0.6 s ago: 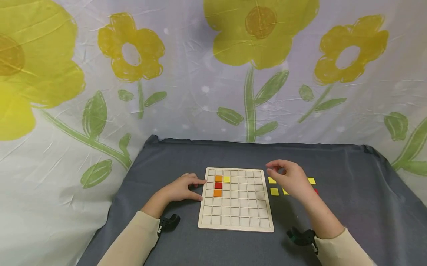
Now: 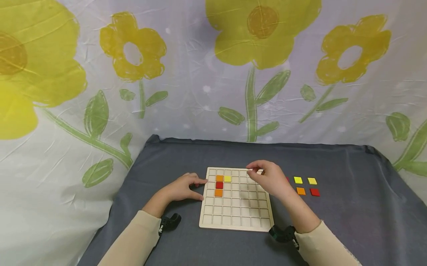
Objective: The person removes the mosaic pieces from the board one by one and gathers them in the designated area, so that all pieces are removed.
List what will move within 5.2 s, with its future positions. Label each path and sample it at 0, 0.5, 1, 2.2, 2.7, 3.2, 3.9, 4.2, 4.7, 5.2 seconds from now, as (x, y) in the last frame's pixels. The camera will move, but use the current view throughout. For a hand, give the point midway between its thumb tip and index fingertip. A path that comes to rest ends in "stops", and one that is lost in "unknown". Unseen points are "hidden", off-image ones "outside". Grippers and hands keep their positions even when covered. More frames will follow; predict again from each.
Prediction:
yellow square tile: (228, 179) (228, 179) (228, 179) (227, 179) (227, 179) (227, 179) (229, 178) (230, 177) (234, 177) (243, 177)
right hand: (242, 170) (229, 175) (223, 178) (224, 179) (225, 178) (224, 178) (224, 178) (226, 177) (230, 177) (239, 177)

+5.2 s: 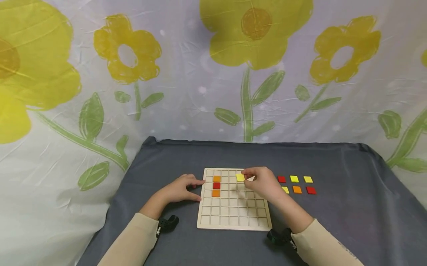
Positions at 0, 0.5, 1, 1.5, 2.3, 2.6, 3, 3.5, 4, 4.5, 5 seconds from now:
yellow square tile: (240, 177) (250, 179) (264, 182) (274, 187) (276, 201) stops
right hand: (236, 177) (247, 178) (261, 181) (269, 188) (273, 201) (273, 201) (272, 203) (272, 202) (269, 190) (256, 184) (240, 182)

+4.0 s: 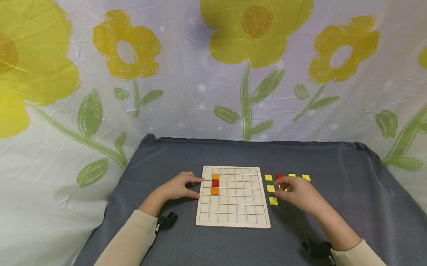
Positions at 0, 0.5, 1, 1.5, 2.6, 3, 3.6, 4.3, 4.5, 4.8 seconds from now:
right hand: (268, 188) (255, 181) (239, 180) (219, 184) (212, 192) (211, 189) (210, 189) (211, 190) (212, 189) (214, 188)

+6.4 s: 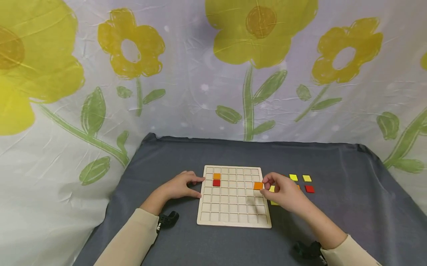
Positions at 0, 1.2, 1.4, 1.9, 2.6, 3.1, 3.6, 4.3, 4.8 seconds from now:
orange square tile: (258, 185) (288, 198) stops
right hand: (256, 188) (283, 198) (282, 200) (283, 202) (282, 185) (262, 175) (244, 173) (217, 176) (213, 181)

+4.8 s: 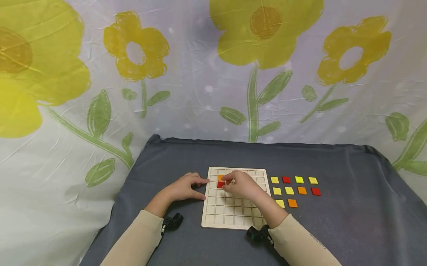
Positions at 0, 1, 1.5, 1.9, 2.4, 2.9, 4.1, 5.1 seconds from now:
red square tile: (221, 185) (220, 184) (219, 184) (219, 184) (221, 185) (221, 183) (245, 178) (285, 177)
right hand: (218, 183) (218, 183) (216, 182) (215, 181) (214, 186) (215, 182) (240, 177) (277, 177)

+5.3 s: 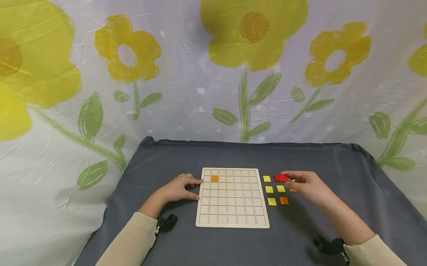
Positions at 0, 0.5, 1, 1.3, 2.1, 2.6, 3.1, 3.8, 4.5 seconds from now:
red square tile: (283, 177) (301, 186) (299, 197) (296, 200) stops
right hand: (276, 178) (294, 185) (291, 196) (288, 200) (287, 196) (279, 183) (255, 176) (228, 173) (212, 178)

